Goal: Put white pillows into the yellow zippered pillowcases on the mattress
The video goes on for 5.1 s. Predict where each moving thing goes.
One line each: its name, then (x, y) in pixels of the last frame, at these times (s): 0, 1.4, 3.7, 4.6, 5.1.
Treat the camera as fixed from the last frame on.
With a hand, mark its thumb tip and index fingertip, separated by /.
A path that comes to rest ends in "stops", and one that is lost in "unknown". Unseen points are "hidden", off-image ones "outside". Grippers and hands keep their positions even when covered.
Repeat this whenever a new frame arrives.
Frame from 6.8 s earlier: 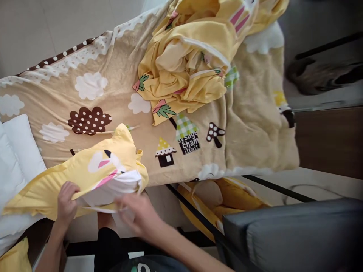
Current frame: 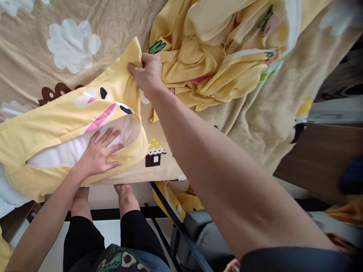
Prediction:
yellow zippered pillowcase: (74, 128) (83, 130) (79, 130) (85, 118) (89, 111)
white pillow: (79, 147) (83, 158) (79, 148) (94, 146) (103, 144)
left hand: (118, 161)/(122, 147) (140, 161)/(142, 163) (107, 149)/(112, 151) unknown
right hand: (124, 68)/(122, 68) (153, 175)/(157, 186) (141, 146)/(138, 144) unknown

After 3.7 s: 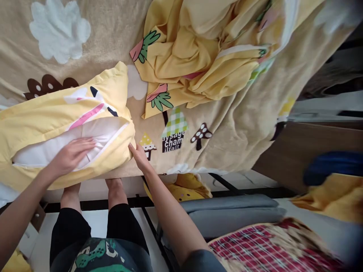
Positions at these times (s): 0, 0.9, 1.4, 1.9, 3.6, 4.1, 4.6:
yellow zippered pillowcase: (68, 125) (74, 112) (78, 105) (72, 141) (40, 159) (37, 163) (58, 139)
white pillow: (68, 144) (84, 141) (93, 140) (58, 193) (41, 170) (40, 179) (41, 173)

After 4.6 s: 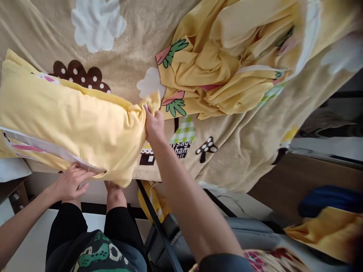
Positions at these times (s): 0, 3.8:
yellow zippered pillowcase: (74, 121) (100, 129)
white pillow: (51, 150) (84, 163)
right hand: (147, 101)/(141, 106) (187, 107)/(178, 115)

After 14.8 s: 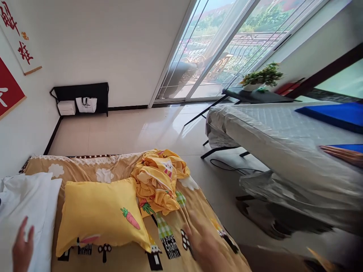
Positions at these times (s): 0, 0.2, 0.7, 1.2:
yellow zippered pillowcase: (101, 215) (101, 215) (107, 210) (104, 221)
left hand: (46, 222)/(41, 210) (82, 217)/(81, 207) (91, 214)/(89, 206) (66, 205)/(64, 214)
right hand: (164, 218)/(165, 208) (128, 214)/(128, 203) (127, 210)/(127, 201) unknown

